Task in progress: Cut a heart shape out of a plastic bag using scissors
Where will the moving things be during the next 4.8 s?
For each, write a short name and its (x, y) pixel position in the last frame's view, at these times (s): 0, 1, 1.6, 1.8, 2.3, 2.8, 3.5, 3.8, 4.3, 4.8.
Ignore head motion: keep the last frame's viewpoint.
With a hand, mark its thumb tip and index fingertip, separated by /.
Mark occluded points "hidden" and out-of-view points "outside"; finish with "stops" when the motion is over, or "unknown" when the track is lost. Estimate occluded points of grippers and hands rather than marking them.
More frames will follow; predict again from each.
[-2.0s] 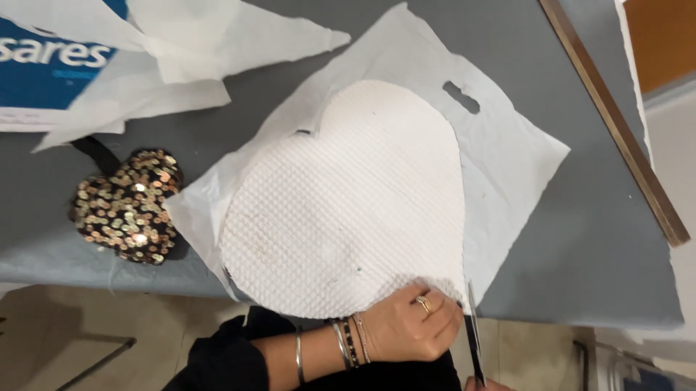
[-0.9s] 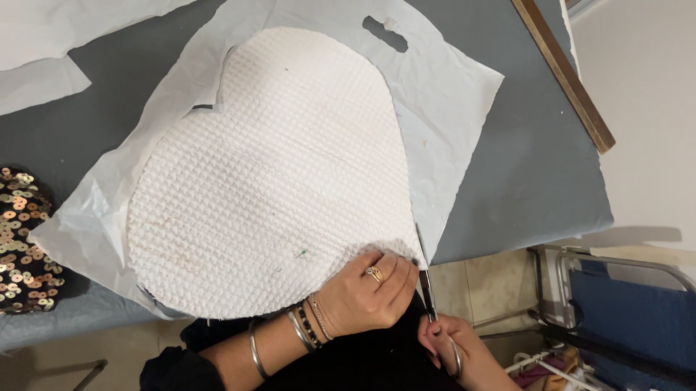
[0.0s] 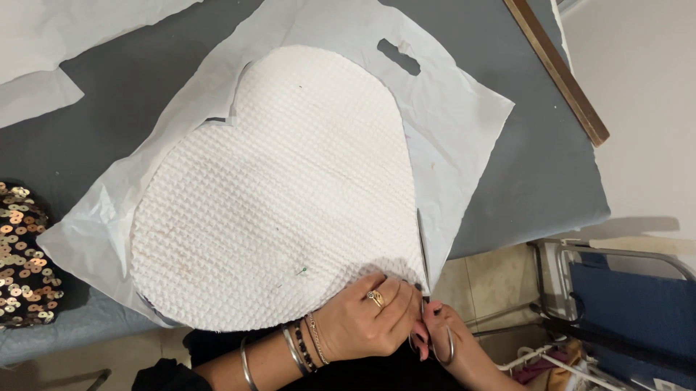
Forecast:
metal scissors: (425, 285) (429, 274) (436, 261) (437, 255) (434, 259) (454, 269) (478, 269) (474, 279) (495, 258) (457, 98)
white textured heart template: (288, 201) (294, 204) (295, 215) (295, 214) (297, 208) (295, 206) (323, 167) (315, 157) (316, 162) (301, 158)
white plastic bag with pink print: (332, 152) (342, 161) (343, 163) (338, 164) (349, 167) (348, 167) (385, 149) (378, 142) (376, 149) (363, 142)
left hand: (421, 310)/(416, 293) (410, 312)/(406, 301) (403, 315)/(406, 312) (404, 312)/(405, 310) (405, 316)/(409, 314) (337, 314)/(362, 288) (258, 236)/(312, 218) (212, 218)/(266, 194) (396, 273)/(381, 259) (401, 231)/(387, 205)
right hand: (395, 308)/(407, 340) (393, 292)/(399, 329) (415, 270)/(412, 309) (427, 261)/(419, 304) (439, 258)/(431, 311) (466, 270)/(465, 320) (499, 275)/(482, 316) (492, 288)/(487, 329) (497, 301)/(498, 319) (434, 110)/(438, 121)

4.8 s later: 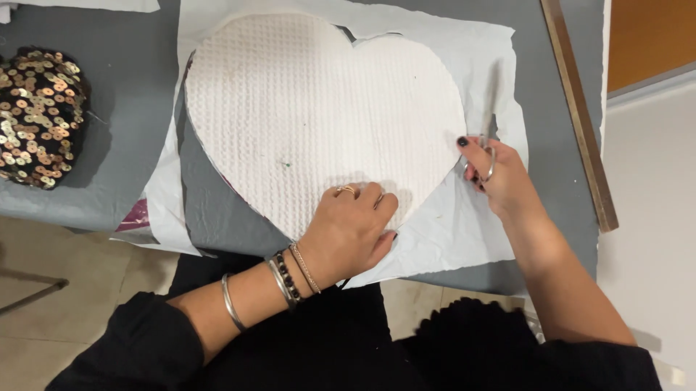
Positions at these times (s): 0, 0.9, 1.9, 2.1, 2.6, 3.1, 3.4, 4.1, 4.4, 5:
metal scissors: (485, 133) (378, 100) (456, 288) (454, 296) (438, 274) (425, 260) (417, 263) (414, 269) stops
white textured heart template: (324, 133) (308, 141) (310, 138) (309, 136) (296, 133) (295, 127) (292, 128) (286, 130) stops
white plastic bag with pink print: (386, 139) (403, 137) (414, 150) (413, 148) (402, 141) (400, 134) (394, 133) (389, 136) (389, 137) (398, 140)
left hand: (390, 234)/(386, 204) (395, 175)/(377, 174) (402, 147)/(372, 165) (381, 151)/(355, 176) (369, 145)/(337, 169) (367, 144)/(342, 170) (366, 144)/(333, 171) (364, 143)/(327, 172) (362, 142)/(334, 173) (353, 143)/(330, 167)
right hand: (460, 136)/(460, 149) (371, 133)/(395, 154) (463, 328)/(462, 341) (460, 314)/(465, 351) (442, 287)/(447, 330) (424, 278)/(425, 318) (415, 278)/(416, 321) (411, 285)/(415, 325) (406, 288)/(408, 329) (405, 288)/(409, 324)

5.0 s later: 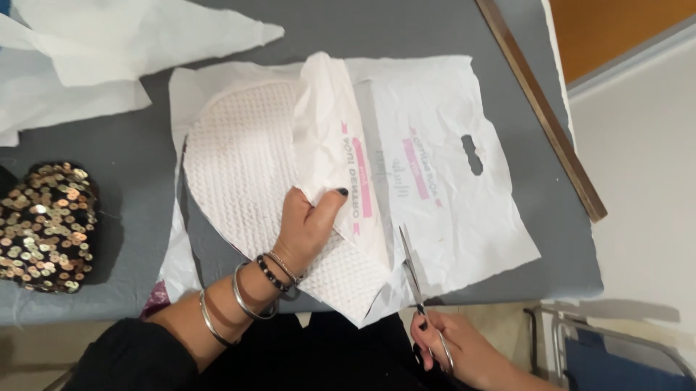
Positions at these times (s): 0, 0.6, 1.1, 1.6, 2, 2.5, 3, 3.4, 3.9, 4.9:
metal scissors: (416, 295) (417, 293) (414, 295) (415, 295) (416, 293) (423, 286) (424, 278) (424, 282) (421, 283) (417, 288)
white textured heart template: (278, 190) (277, 191) (274, 190) (270, 186) (274, 182) (268, 186) (267, 186) stops
white plastic bag with pink print: (383, 182) (384, 181) (382, 181) (382, 180) (386, 176) (377, 179) (370, 174) (369, 176) (366, 178) (363, 179)
left hand: (342, 192)/(325, 219) (339, 194)/(316, 216) (338, 193)/(313, 217) (319, 191)/(309, 180) (318, 196)/(322, 166) (322, 190)/(305, 191) (325, 189)/(308, 206) (326, 191)/(298, 209) stops
right hand: (416, 316)/(427, 351) (415, 314)/(426, 352) (413, 314)/(424, 353) (410, 317)/(424, 352) (412, 315)/(426, 345) (426, 304)/(433, 344) (426, 293)/(432, 334) (424, 299)/(434, 338) (427, 299)/(430, 341) (421, 306)/(429, 346)

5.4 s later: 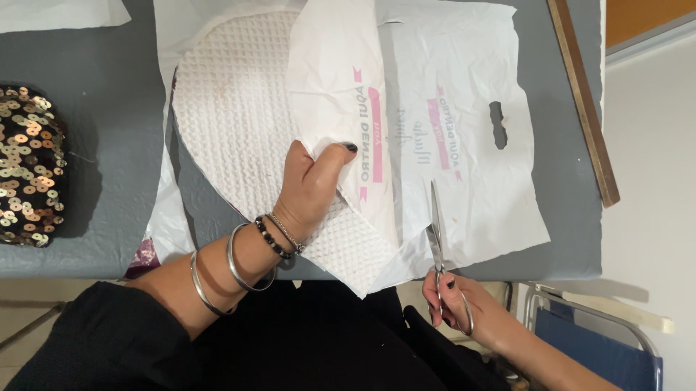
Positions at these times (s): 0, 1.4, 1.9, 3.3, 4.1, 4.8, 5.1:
metal scissors: (438, 252) (436, 252) (434, 235) (424, 181) (420, 162) (415, 142) (412, 122)
white plastic bag with pink print: (394, 139) (393, 138) (397, 140) (399, 143) (397, 144) (397, 144) (407, 146)
left hand: (350, 152)/(308, 169) (350, 152)/(313, 173) (350, 150)/(311, 173) (340, 162)/(347, 166) (339, 160)/(346, 166) (339, 161)/(346, 163) (345, 153)/(340, 169)
right hand: (447, 271)/(437, 310) (440, 271)/(447, 313) (433, 256)/(444, 291) (420, 196)/(434, 235) (417, 173)/(431, 215) (410, 153)/(427, 194) (404, 129)/(425, 175)

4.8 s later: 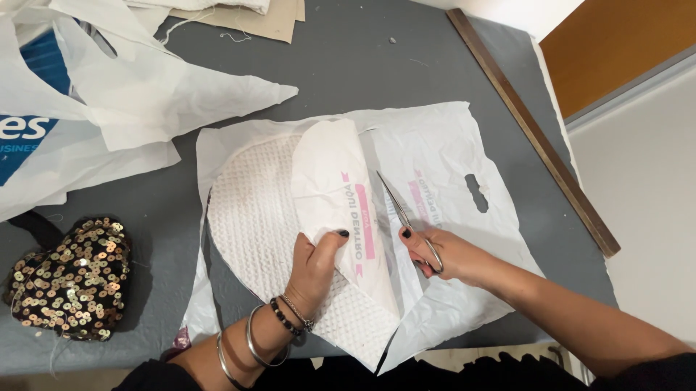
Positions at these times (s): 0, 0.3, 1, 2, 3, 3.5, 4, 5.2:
metal scissors: (403, 219) (397, 205) (389, 189) (385, 176) (507, 159) (517, 170) (525, 169) (544, 161)
white textured heart template: (289, 230) (291, 230) (297, 230) (296, 230) (329, 237) (358, 237) (382, 233) (362, 224)
white plastic bag with pink print: (389, 223) (393, 225) (399, 224) (400, 226) (423, 229) (442, 229) (453, 234) (432, 227)
left hand: (341, 242)/(349, 243) (343, 237)/(340, 250) (343, 235)/(343, 227) (339, 238)/(334, 230) (391, 230)/(378, 229) (413, 224)/(386, 232) (451, 233)/(433, 236) (401, 279)/(407, 268)
right hand: (401, 230)/(423, 263) (391, 211)/(417, 246) (383, 192)/(409, 228) (378, 176)/(400, 211) (498, 169)/(468, 189) (515, 175)/(475, 193) (526, 172)/(485, 186) (539, 164)/(500, 177)

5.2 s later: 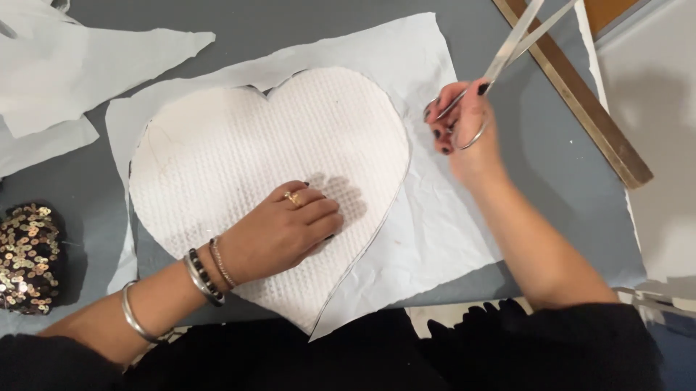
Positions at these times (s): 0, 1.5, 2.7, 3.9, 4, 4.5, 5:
metal scissors: (495, 71) (549, 224) (573, 186) stops
white textured heart template: (277, 179) (255, 193) (277, 213) (277, 205) (277, 205) (275, 201) (273, 194)
white plastic bag with pink print: (364, 174) (335, 181) (354, 175) (357, 173) (357, 172) (350, 170) (350, 169)
left hand: (329, 235)/(338, 223) (305, 328)/(299, 326) (318, 196)/(317, 145) (324, 188)/(327, 135) (323, 187)/(327, 135) (351, 176)/(356, 133) (385, 191)/(399, 154)
right hand: (485, 77)/(444, 102) (511, 234)/(535, 239) (538, 191)/(557, 202) (541, 191)/(562, 196) (546, 189)/(568, 195) stops

